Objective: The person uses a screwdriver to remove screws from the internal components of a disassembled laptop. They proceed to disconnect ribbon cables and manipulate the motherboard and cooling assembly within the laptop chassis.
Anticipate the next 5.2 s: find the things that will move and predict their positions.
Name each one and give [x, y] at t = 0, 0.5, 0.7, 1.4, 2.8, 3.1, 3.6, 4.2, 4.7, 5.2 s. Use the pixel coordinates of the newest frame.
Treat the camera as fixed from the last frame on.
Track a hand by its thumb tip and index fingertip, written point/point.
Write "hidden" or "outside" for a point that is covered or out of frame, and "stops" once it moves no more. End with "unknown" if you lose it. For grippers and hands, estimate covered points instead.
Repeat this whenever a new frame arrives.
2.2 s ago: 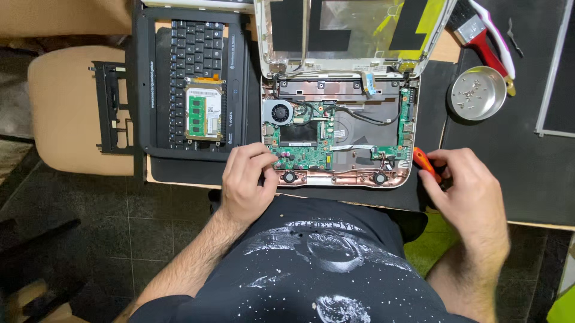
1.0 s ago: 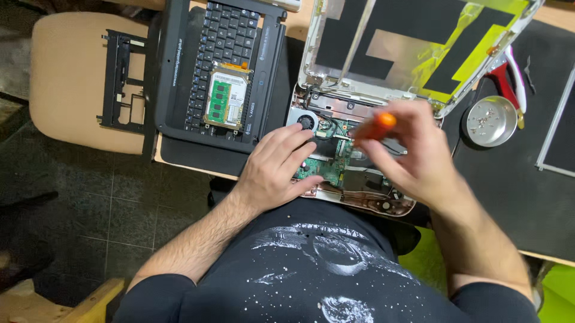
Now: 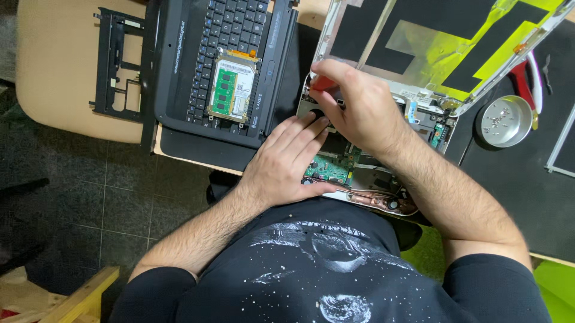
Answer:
left hand: [341, 191]/[327, 130] [339, 181]/[327, 129] [339, 182]/[328, 128] [339, 181]/[327, 130] [338, 175]/[327, 129] [337, 174]/[327, 128] [337, 173]/[327, 129] stops
right hand: [316, 90]/[318, 66] [314, 88]/[322, 60] [316, 84]/[312, 65] [327, 76]/[318, 58] [330, 77]/[310, 73] [327, 78]/[319, 77] [332, 79]/[303, 67] [325, 84]/[335, 70] [330, 77]/[316, 71] [338, 72]/[310, 53]

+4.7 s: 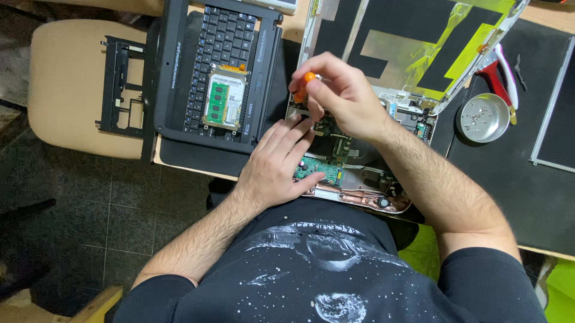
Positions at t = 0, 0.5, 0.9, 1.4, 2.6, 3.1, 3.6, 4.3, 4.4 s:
red and orange screwdriver: [303, 89] [305, 85] [305, 84] [308, 77] [559, 109] [471, 112] [310, 122] [299, 132] [296, 132]
left hand: [325, 171]/[314, 133] [324, 170]/[314, 133] [324, 171]/[314, 131] [323, 170]/[314, 135] [315, 171]/[302, 168] [313, 173]/[297, 158] [313, 174]/[292, 161] stops
right hand: [309, 83]/[297, 78] [316, 77]/[290, 63] [311, 81]/[300, 66] [315, 76]/[301, 62] [541, 101]/[547, 104] [432, 123]/[473, 93] [301, 130]/[301, 103] [297, 130]/[287, 119] [307, 132]/[281, 118]

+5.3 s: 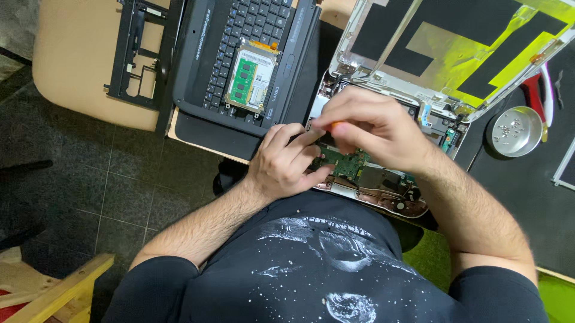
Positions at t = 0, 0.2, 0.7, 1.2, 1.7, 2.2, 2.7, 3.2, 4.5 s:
red and orange screwdriver: [333, 127] [339, 122] [333, 121] [329, 121] [338, 122] [331, 123] [332, 123] [339, 123] [332, 111]
right hand: [334, 129]/[315, 125] [334, 133]/[339, 115] [335, 124]/[325, 120] [341, 114]/[313, 112] [329, 133]/[344, 116] [333, 120]/[320, 123] [339, 119]/[318, 106] [332, 132]/[341, 117] [340, 105]/[314, 104]

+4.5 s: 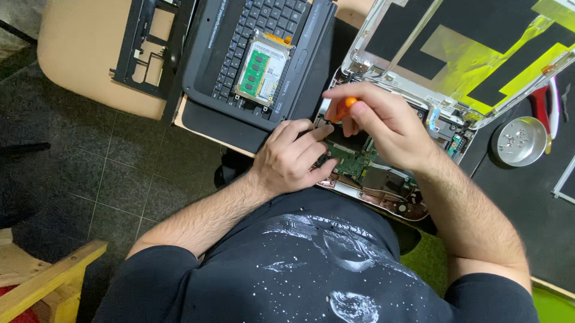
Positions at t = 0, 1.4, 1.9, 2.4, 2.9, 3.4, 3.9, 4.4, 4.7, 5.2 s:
red and orange screwdriver: [343, 109] [361, 102] [405, 134] [394, 131] [396, 127] [392, 129] hidden hidden hidden hidden
left hand: [337, 157]/[323, 149] [339, 160]/[320, 150] [355, 115]/[355, 108] [354, 115]/[353, 110] [352, 114]/[356, 108] [355, 115]/[356, 107] [353, 113]/[357, 109] stops
right hand: [352, 102]/[325, 100] [377, 92]/[363, 90] [394, 137]/[408, 141] [388, 126]/[381, 120] [397, 127]/[389, 117] [385, 125]/[382, 117] [385, 126]/[381, 114] [381, 125]/[381, 117] [380, 123]/[379, 116] [378, 121]/[379, 116]

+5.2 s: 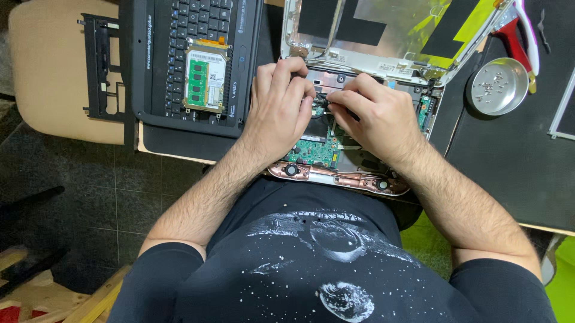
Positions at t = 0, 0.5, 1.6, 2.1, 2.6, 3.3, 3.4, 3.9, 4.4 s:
left hand: [307, 97]/[308, 96] [306, 95]/[309, 95] [307, 95]/[310, 94] [308, 94]/[310, 92] [310, 97]/[307, 94] [295, 117]/[292, 85] [297, 116]/[295, 84] [297, 112]/[285, 88] [299, 115]/[293, 90]

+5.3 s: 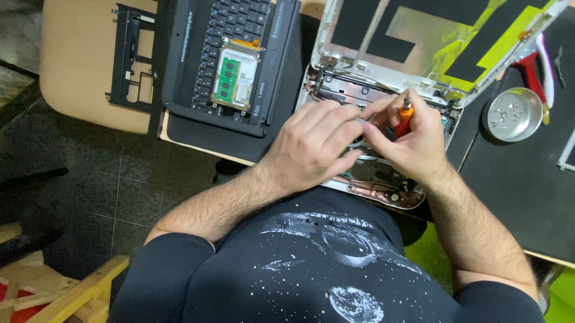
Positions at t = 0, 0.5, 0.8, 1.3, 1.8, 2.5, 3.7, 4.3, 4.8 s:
red and orange screwdriver: [404, 119] [417, 126] [419, 132] [415, 133] [395, 125] [395, 117] [381, 117] [371, 132] [368, 133]
silver cooling fan with black blades: [263, 89] [228, 77] [187, 85] [190, 86] [196, 88] stops
left hand: [364, 148]/[360, 127] [251, 93]/[228, 85] [209, 92]/[184, 97] [197, 92]/[190, 85] [323, 151]/[324, 137] [333, 111]/[345, 101] [334, 111]/[342, 109] [327, 111]/[339, 110] [326, 111]/[339, 109]
right hand: [359, 123]/[394, 127] [384, 114]/[408, 134] [385, 116]/[403, 137] [386, 116]/[400, 140] [390, 120]/[396, 112] [383, 113]/[390, 116] [371, 115]/[372, 110] [358, 122]/[359, 120] [356, 122]/[352, 119]

